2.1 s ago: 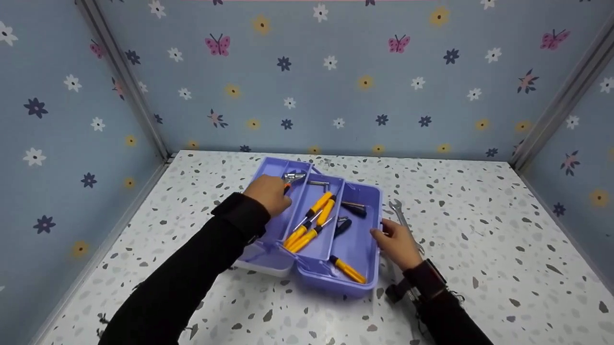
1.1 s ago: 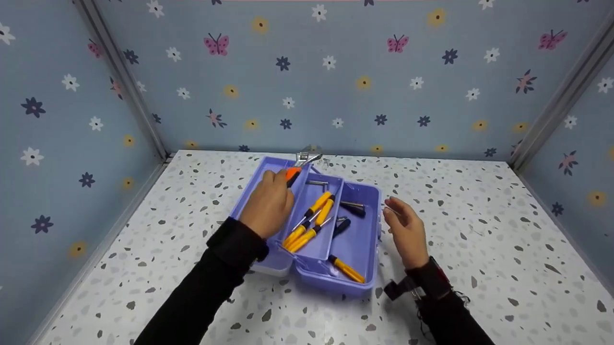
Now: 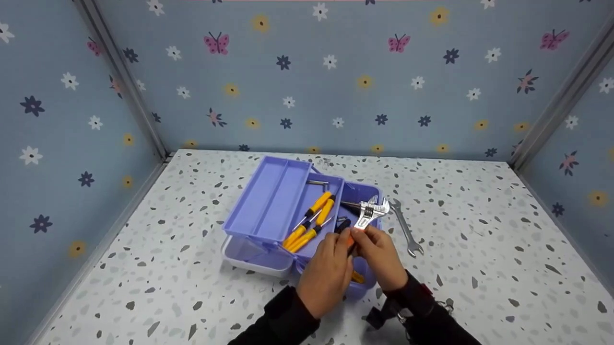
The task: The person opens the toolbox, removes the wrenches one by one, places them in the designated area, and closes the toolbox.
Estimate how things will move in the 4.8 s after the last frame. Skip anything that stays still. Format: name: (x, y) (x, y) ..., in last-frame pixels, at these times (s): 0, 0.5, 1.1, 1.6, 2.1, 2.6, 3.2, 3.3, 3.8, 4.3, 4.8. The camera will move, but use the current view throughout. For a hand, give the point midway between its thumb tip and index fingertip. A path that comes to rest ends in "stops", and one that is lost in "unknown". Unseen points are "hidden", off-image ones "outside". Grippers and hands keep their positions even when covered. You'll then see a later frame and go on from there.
adjustable wrench with orange and black handle: (357, 231) (361, 234) (404, 208) (437, 205) (435, 207) (436, 217) (439, 219) (439, 220) (438, 222) stops
left hand: (343, 239) (330, 223) (236, 194) (229, 202) stops
right hand: (342, 228) (352, 223) (394, 199) (424, 195) (427, 200) (430, 211) (430, 216) (430, 218) (431, 225) (420, 201) (369, 212)

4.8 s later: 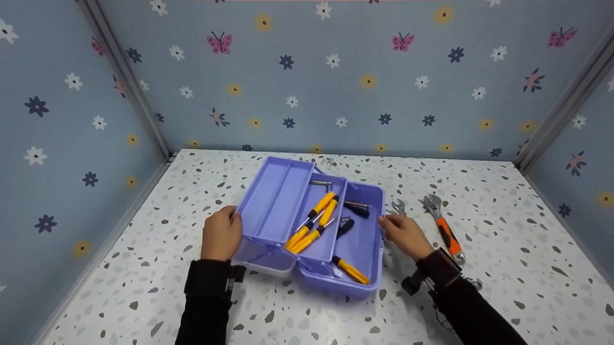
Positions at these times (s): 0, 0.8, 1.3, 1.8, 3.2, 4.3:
purple toolbox with white lid and pink handle: (310, 229) (310, 229) (310, 229) (309, 229) (316, 221) (342, 223)
left hand: (232, 206) (233, 205) (226, 220) (235, 229) (245, 191) (353, 225)
right hand: (373, 212) (369, 227) (369, 226) (369, 226) (369, 224) (374, 220)

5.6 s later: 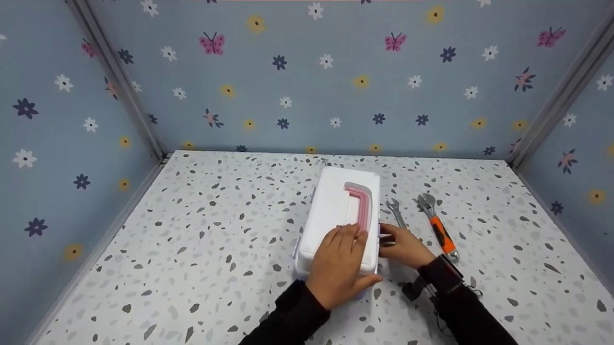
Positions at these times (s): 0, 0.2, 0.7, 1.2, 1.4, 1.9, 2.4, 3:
right hand: (364, 233) (364, 234) (379, 231) (382, 219) (379, 217) (373, 215) (372, 218) unknown

